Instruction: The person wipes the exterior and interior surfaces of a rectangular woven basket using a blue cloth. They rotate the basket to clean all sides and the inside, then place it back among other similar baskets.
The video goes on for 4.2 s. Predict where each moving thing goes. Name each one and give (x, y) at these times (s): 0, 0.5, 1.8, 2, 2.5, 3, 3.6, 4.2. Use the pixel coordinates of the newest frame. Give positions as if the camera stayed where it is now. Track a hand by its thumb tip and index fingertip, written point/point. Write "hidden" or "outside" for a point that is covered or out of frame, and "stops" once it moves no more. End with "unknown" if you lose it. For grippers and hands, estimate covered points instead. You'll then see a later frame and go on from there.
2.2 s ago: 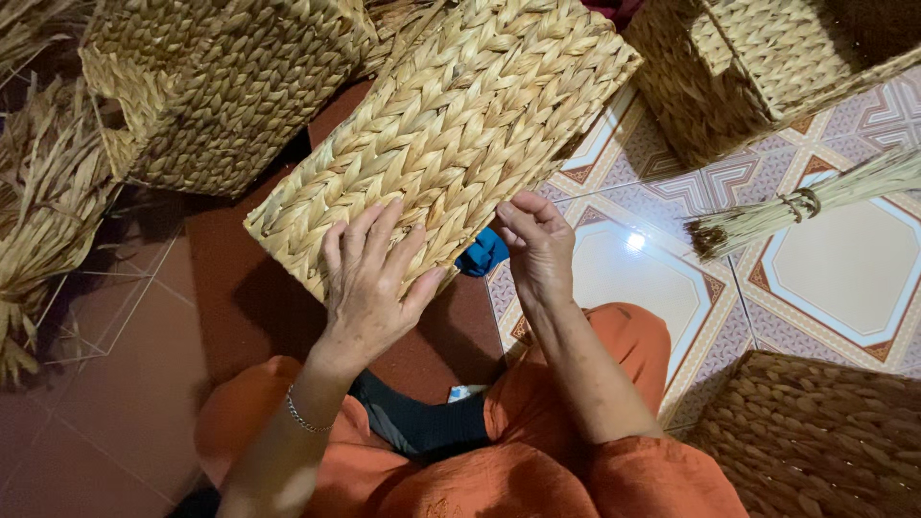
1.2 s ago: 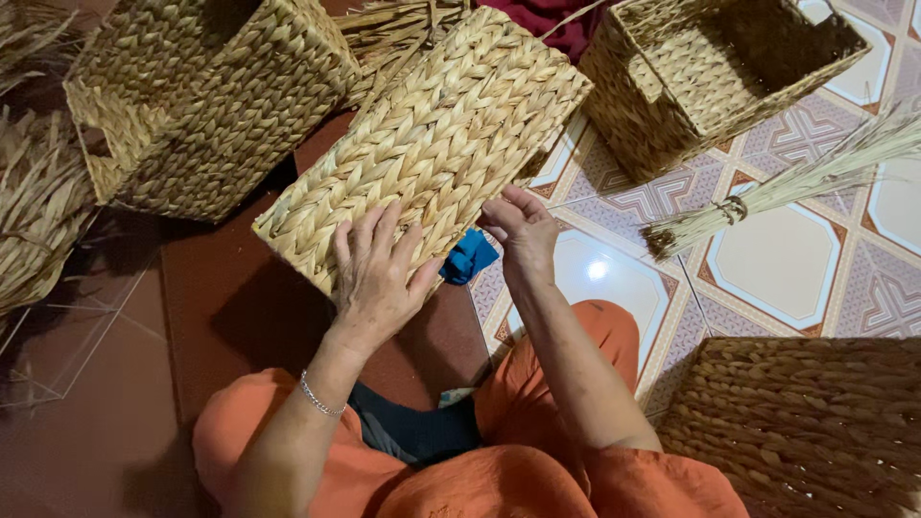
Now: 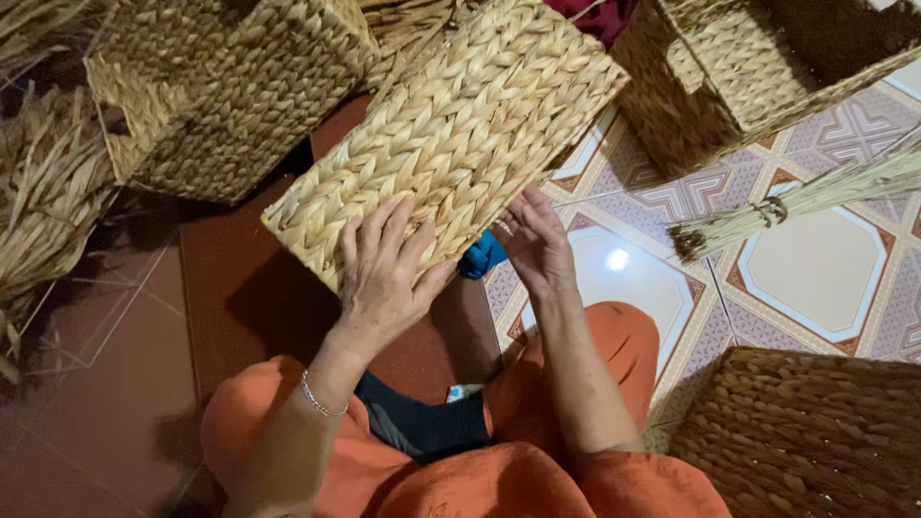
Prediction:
rectangular woven basket: (449, 144) (486, 140) (439, 141) (444, 145) (450, 141) (447, 164) (448, 165) (434, 168)
blue cloth: (482, 256) hidden hidden (470, 279) (486, 259) (502, 239) (415, 311) (657, 95)
left hand: (450, 267)/(428, 221) (435, 281)/(459, 226) (427, 281)/(412, 220) (420, 279)/(388, 217) (410, 271)/(373, 220) (353, 257)/(260, 220) (339, 251)/(262, 217) (335, 254)/(258, 226)
right hand: (526, 212)/(522, 189) (478, 231)/(482, 219) (401, 300)/(395, 262) (455, 245)/(448, 217) (444, 228)/(452, 196) (497, 200)/(497, 181) (413, 313)/(405, 290) (629, 135)/(673, 86)

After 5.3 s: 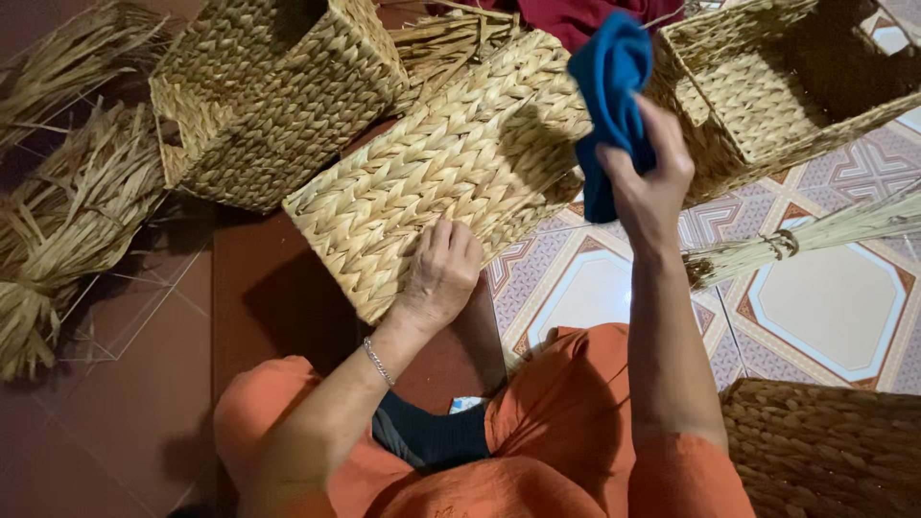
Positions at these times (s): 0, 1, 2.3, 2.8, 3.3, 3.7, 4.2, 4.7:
rectangular woven basket: (446, 176) (444, 186) (500, 235) (457, 201) (445, 205) (461, 193) (444, 207) (460, 189)
blue cloth: (612, 101) (553, 97) (691, 157) (638, 225) (562, 160) (392, 256) (584, 151) (337, 236)
left hand: (466, 248)/(463, 241) (385, 278)/(313, 245) (307, 259)/(351, 247) (362, 281)/(319, 243) (357, 267)/(329, 254) (347, 275)/(331, 256) stops
right hand: (606, 148)/(630, 93) (584, 129)/(566, 97) (691, 165)/(696, 119) (633, 224)/(641, 192) (546, 210)/(574, 160) (428, 274)/(408, 264) (591, 181)/(594, 153) (378, 258)/(355, 238)

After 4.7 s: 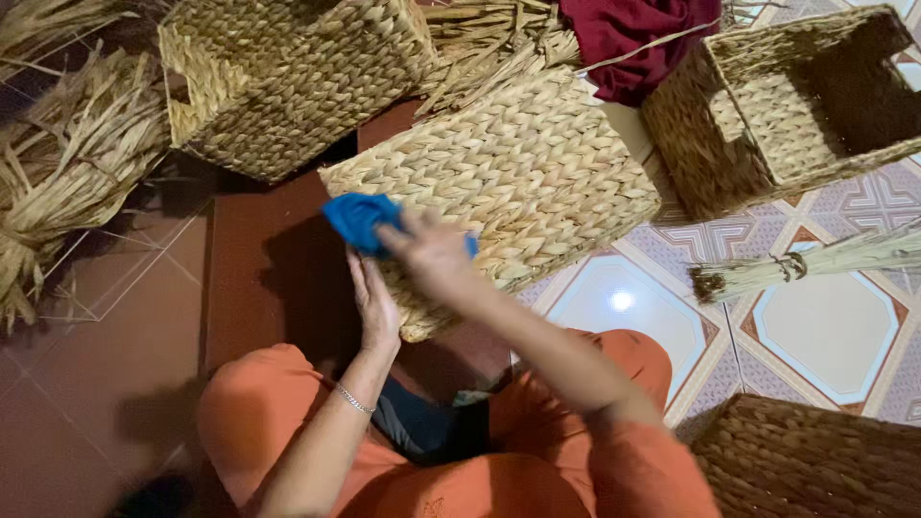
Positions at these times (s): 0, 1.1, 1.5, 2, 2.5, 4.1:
rectangular woven basket: (492, 190) (474, 200) (492, 191) (476, 210) (485, 205) (486, 199)
blue cloth: (368, 224) (585, 91) (404, 270) (604, 200) (525, 240) (579, 212)
left hand: (366, 265)/(350, 244) (376, 260)/(353, 242) (360, 269)/(350, 249) (364, 274)/(348, 251) (366, 273)/(354, 251) (384, 284)/(360, 258)
right hand: (407, 252)/(386, 229) (591, 119)/(597, 94) (445, 305)/(426, 279) (594, 245)/(600, 219) (554, 279)/(546, 253) (592, 246)/(598, 220)

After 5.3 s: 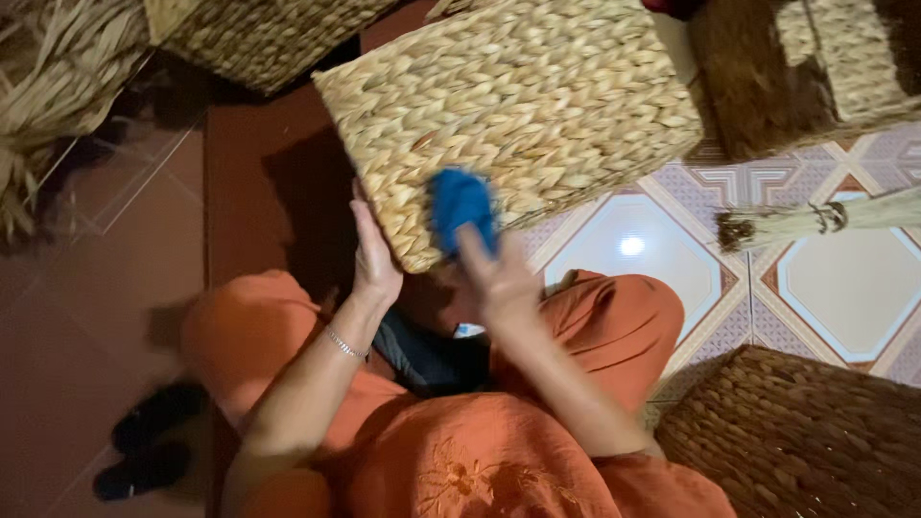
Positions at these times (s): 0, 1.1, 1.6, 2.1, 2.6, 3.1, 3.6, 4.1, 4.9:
rectangular woven basket: (504, 115) (485, 132) (512, 112) (528, 116) (517, 112) (530, 113) (517, 123) (547, 145) (539, 151)
blue cloth: (462, 210) (683, 116) (693, 164) (405, 142) (735, 55) (429, 125) (769, 58) (432, 217) (427, 207)
left hand: (348, 204)/(366, 173) (348, 88)/(331, 78) (339, 81)/(324, 60) (329, 83)/(344, 61) (335, 97)/(357, 78) (330, 118)/(360, 101) (362, 165)/(373, 132) (368, 202)/(350, 157) (363, 220)/(351, 172)
right hand: (463, 258)/(480, 223) (679, 137)/(710, 110) (694, 172)/(720, 154) (438, 194)/(419, 167) (692, 82)/(744, 52) (477, 166)/(460, 139) (716, 110)/(769, 77) (484, 304)/(467, 247) (491, 268)/(458, 232)

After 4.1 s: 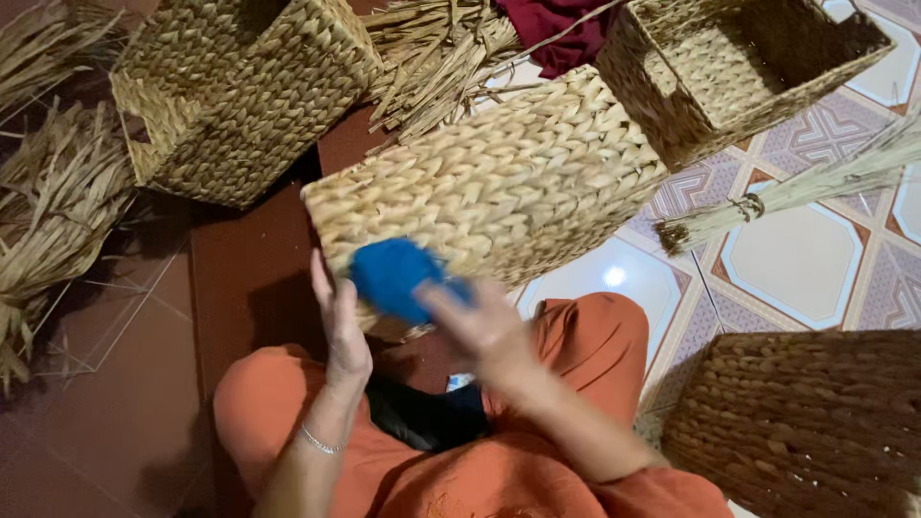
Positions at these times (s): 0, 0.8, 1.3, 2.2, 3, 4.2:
rectangular woven basket: (482, 199) (478, 205) (477, 213) (475, 217) (475, 211) (477, 206)
blue cloth: (399, 279) (392, 272) (510, 199) (432, 177) (487, 161) (440, 254)
left hand: (342, 279)/(319, 245) (340, 296)/(322, 258) (356, 302)/(325, 260) (386, 320)/(328, 259) (383, 314)/(333, 260) (375, 311)/(328, 254)
right hand: (462, 344)/(433, 297) (460, 310)/(423, 286) (517, 252)/(509, 222) (442, 219)/(437, 204) (488, 215)/(487, 177) (511, 292)/(474, 261)

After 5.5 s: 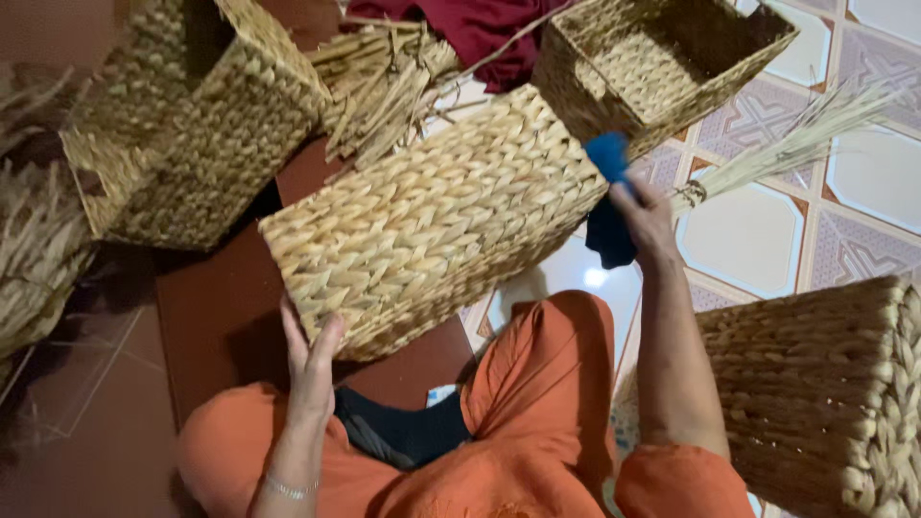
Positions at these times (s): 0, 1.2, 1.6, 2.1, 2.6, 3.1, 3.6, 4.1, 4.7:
rectangular woven basket: (432, 227) (379, 222) (370, 241) (396, 233) (428, 228) (401, 292) (416, 250) (403, 284) (398, 278)
blue cloth: (610, 194) (348, 319) (489, 151) (389, 229) (332, 354) (496, 203) (317, 387) (504, 227) (495, 230)
left hand: (332, 319)/(297, 284) (210, 200)/(221, 251) (235, 227)/(253, 259) (240, 227)/(252, 266) (276, 224)/(280, 261) (266, 265)/(277, 291) (262, 260)/(269, 285) stops
right hand: (617, 184)/(615, 173) (414, 368)/(385, 342) (494, 206)/(497, 176) (436, 276)/(428, 244) (392, 425)/(354, 396) (519, 244)/(530, 210) (371, 437)/(332, 423) (504, 289)/(503, 257) (527, 276)/(531, 246)

